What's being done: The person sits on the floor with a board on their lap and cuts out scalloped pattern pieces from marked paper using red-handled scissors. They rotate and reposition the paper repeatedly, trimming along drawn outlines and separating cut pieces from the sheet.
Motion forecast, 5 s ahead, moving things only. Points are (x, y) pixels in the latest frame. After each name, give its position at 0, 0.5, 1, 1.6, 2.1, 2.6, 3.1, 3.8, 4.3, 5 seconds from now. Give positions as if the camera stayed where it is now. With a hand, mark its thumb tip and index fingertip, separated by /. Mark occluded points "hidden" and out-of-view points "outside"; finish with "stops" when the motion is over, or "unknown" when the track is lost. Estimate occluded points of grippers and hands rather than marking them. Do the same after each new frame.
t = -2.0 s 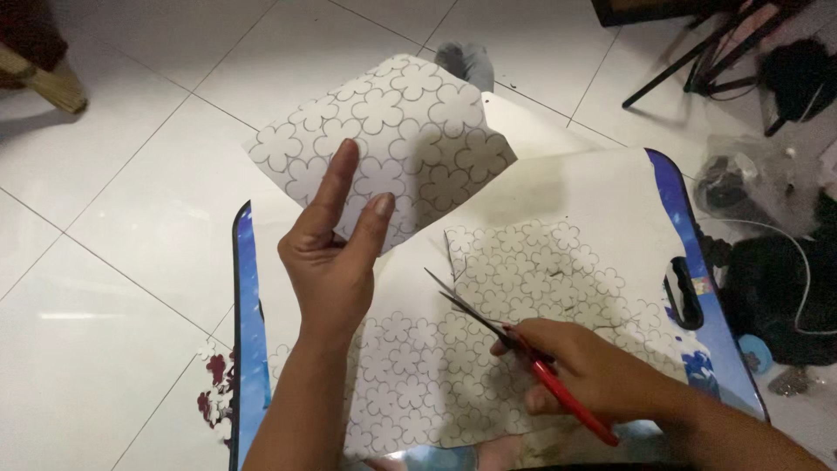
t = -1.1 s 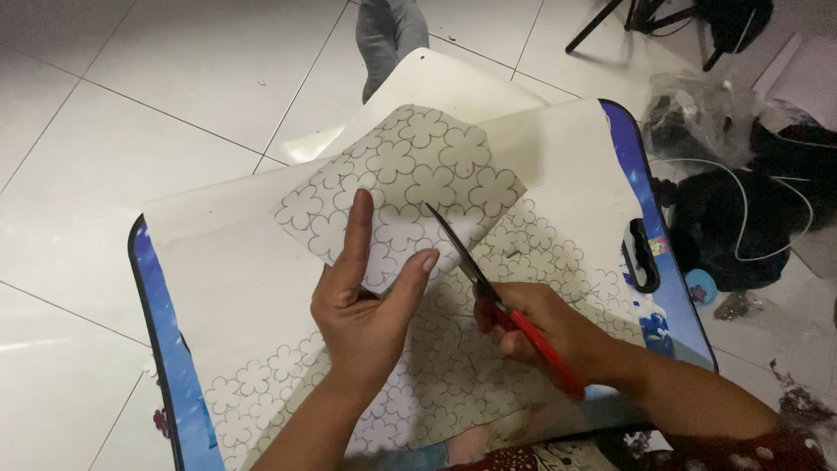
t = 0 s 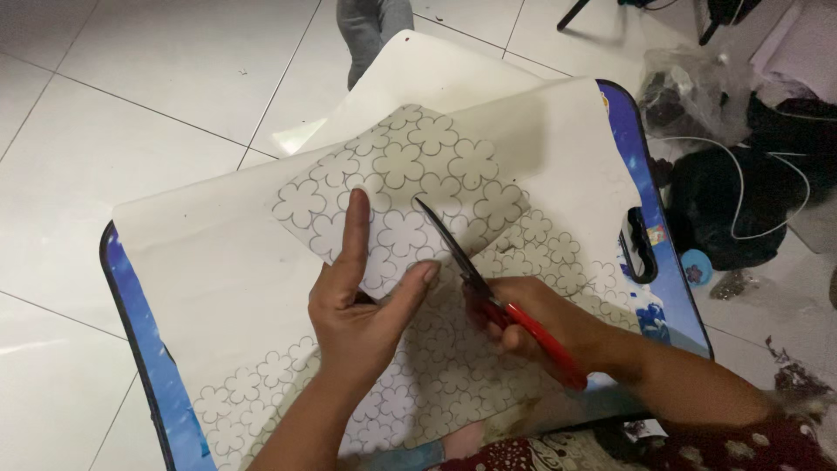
flower-patterned paper piece: (403, 194) (396, 195) (394, 199) (390, 193) (389, 201) (409, 210) (414, 212) (418, 214) (407, 211) (427, 229)
left hand: (433, 266)/(358, 191) (429, 275)/(356, 189) (422, 278)/(365, 185) (414, 267)/(365, 204) (420, 283)/(357, 226) (439, 291)/(386, 225) (436, 292)/(379, 222) (423, 299)/(370, 209) (415, 292)/(356, 200) (413, 275)/(370, 217)
right hand: (511, 335)/(498, 333) (512, 342)/(511, 343) (510, 349)/(515, 342) (498, 340)/(475, 328) (504, 343)/(484, 337) (506, 334)/(471, 329) (514, 339)/(482, 338) (520, 346)/(504, 341) (501, 348)/(515, 338) (515, 349)/(482, 339)

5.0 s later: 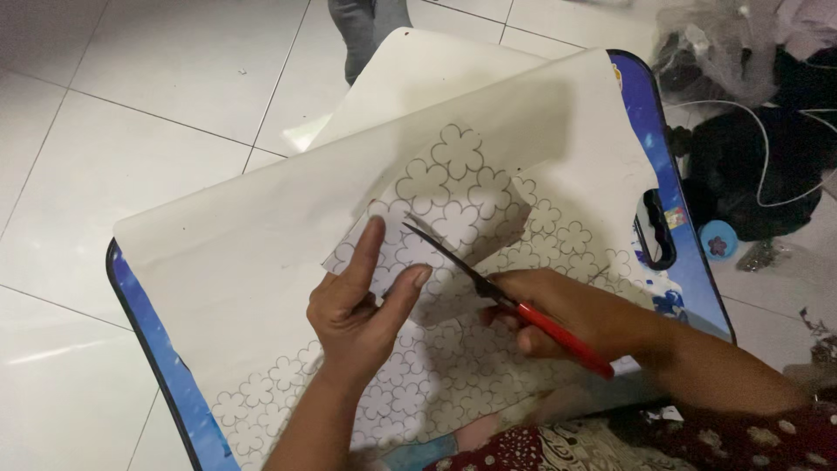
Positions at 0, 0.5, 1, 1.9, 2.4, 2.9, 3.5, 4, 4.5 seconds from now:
flower-patterned paper piece: (429, 222) (418, 209) (447, 219) (437, 217) (440, 232) (444, 235) (455, 240) (462, 243) (454, 239)
left hand: (419, 269)/(371, 214) (422, 273)/(359, 232) (451, 292)/(399, 238) (443, 290)/(384, 230) (427, 285)/(385, 218) (449, 295)/(411, 226) (465, 302)/(431, 239) (470, 315)/(441, 245) (463, 316)/(428, 245)
right hand: (522, 339)/(493, 328) (525, 350)/(502, 335) (529, 343)/(473, 296) (518, 344)/(478, 318) (523, 345)/(516, 336) (514, 336)/(484, 317) (524, 328)/(463, 307) (531, 327)/(465, 297) (524, 325)/(465, 309)

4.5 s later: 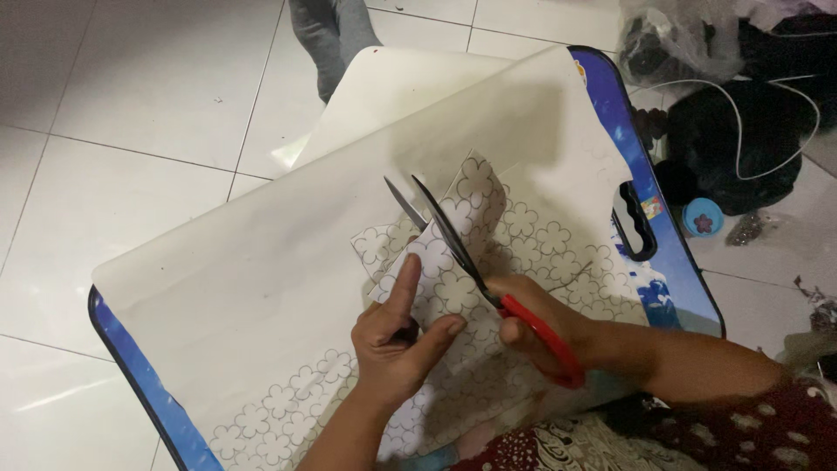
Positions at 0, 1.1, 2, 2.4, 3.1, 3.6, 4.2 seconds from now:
red-handled scissors: (490, 294) (506, 317) (488, 292) (478, 294) (478, 297) (484, 294) (511, 223)
flower-patterned paper piece: (441, 246) (385, 269) (419, 273) (415, 272) (414, 277) (410, 277) (382, 268)
left hand: (458, 321)/(415, 255) (396, 320)/(346, 254) (430, 326)/(412, 269) (427, 326)/(405, 273) (430, 328)/(407, 275) (423, 328)/(402, 273) (401, 293)/(364, 238)
right hand: (515, 327)/(460, 314) (532, 360)/(482, 343) (527, 316)/(492, 343) (515, 311)/(481, 338) (514, 312)/(479, 338) (517, 311)/(490, 342) (555, 232)/(520, 284)

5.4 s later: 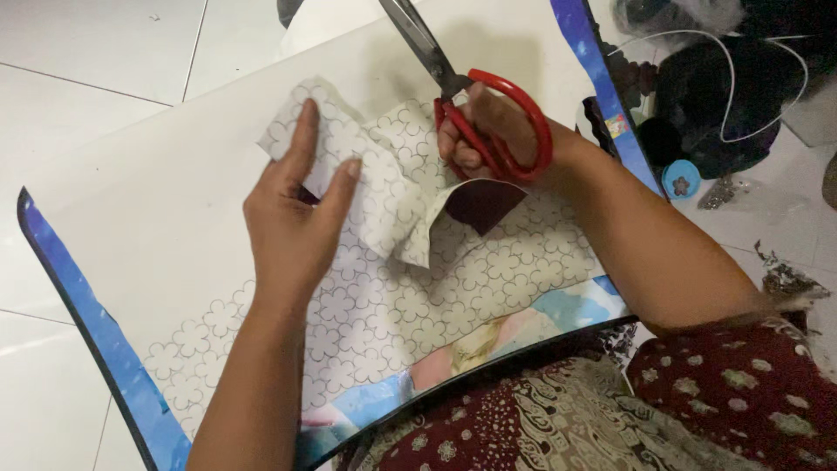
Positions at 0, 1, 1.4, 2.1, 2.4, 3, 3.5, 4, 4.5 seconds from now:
red-handled scissors: (458, 89) (435, 69) (446, 137) (453, 193) (451, 194) (450, 210) stops
flower-patterned paper piece: (351, 167) (336, 152) (306, 114) (203, 74) (262, 82) (301, 101) (298, 102) (324, 119) (327, 125)
curled flower-patterned paper offcut: (468, 212) hidden hidden (419, 144) stops
left hand: (358, 168)/(308, 105) (305, 145)/(214, 92) (327, 151)/(189, 86) (275, 135)/(158, 70) (329, 162)/(227, 85) (366, 185)/(288, 105) (366, 186)/(285, 105) (379, 189)/(311, 125) (387, 195)/(315, 136)
right hand: (473, 73)/(446, 157) (462, 105)/(482, 83) (448, 199)/(470, 163) (473, 227)/(437, 214) (458, 228)/(438, 223) (462, 244)/(446, 245) (463, 247)/(458, 249) (460, 247)/(434, 240) (459, 240)/(440, 243)

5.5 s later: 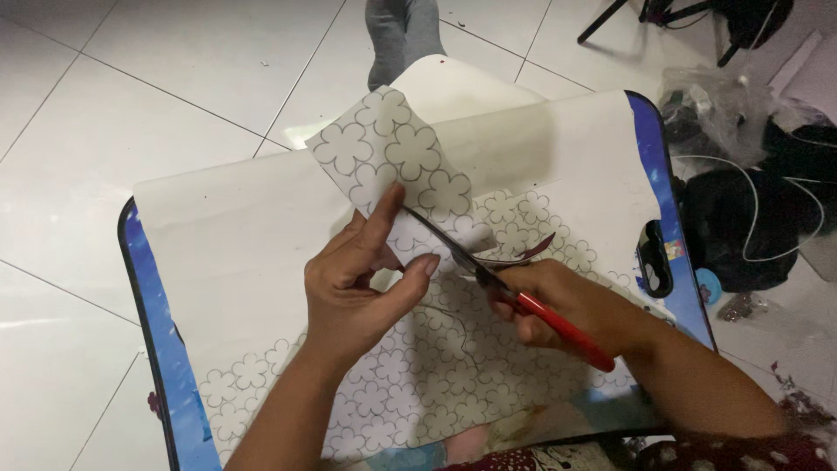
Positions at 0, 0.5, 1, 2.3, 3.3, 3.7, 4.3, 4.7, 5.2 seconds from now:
flower-patterned paper piece: (399, 181) (397, 182) (389, 180) (398, 200) (409, 206) (413, 203) (404, 199) (429, 220) (417, 221)
left hand: (432, 263)/(399, 190) (425, 268)/(382, 177) (415, 247)/(367, 180) (419, 251)/(373, 200) (442, 272)/(389, 204) (439, 271)/(390, 193) (408, 245)/(365, 190) (442, 268)/(399, 209) (438, 270)/(386, 216)
right hand: (522, 331)/(515, 325) (519, 340)/(527, 323) (514, 326)/(505, 320) (507, 331)/(503, 335) (518, 333)/(505, 338) (526, 334)/(515, 334) (514, 334)/(509, 329) (520, 334)/(487, 327) (505, 338)/(502, 338)

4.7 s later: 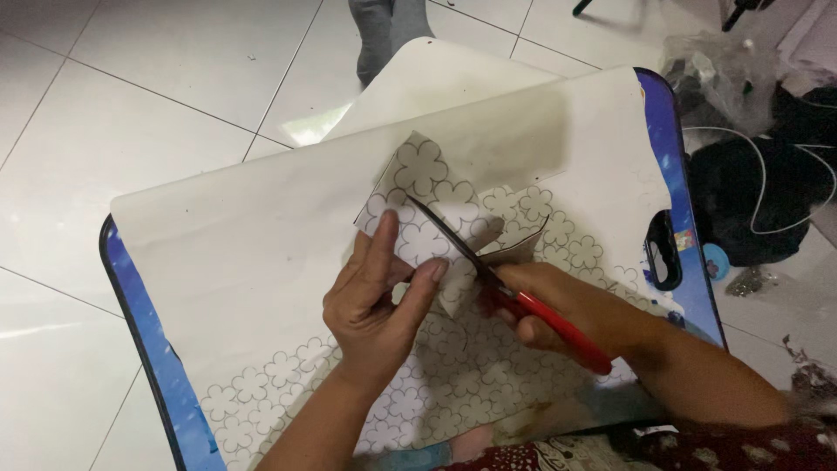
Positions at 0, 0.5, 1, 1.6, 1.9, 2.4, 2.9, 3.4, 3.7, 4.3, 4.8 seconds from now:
flower-patterned paper piece: (425, 216) (413, 217) (409, 209) (432, 228) (433, 229) (428, 232) (439, 232) (444, 234) (449, 240) (452, 243) (445, 246)
left hand: (442, 264)/(393, 207) (438, 266)/(380, 214) (429, 254)/(374, 203) (456, 277)/(407, 217) (454, 277)/(402, 213) (447, 273)/(393, 207) (445, 274)/(425, 233) (456, 278)/(428, 233) (460, 289)/(436, 238) (456, 291)/(435, 235) (447, 290)/(429, 239)
right hand: (525, 329)/(492, 320) (510, 334)/(507, 331) (504, 328)/(509, 329) (527, 319)/(478, 319) (522, 326)/(502, 328) (524, 330)/(521, 328) (519, 326)/(481, 312) (520, 326)/(498, 328) (528, 321)/(488, 318) (533, 317)/(508, 322) (530, 319)/(520, 322)

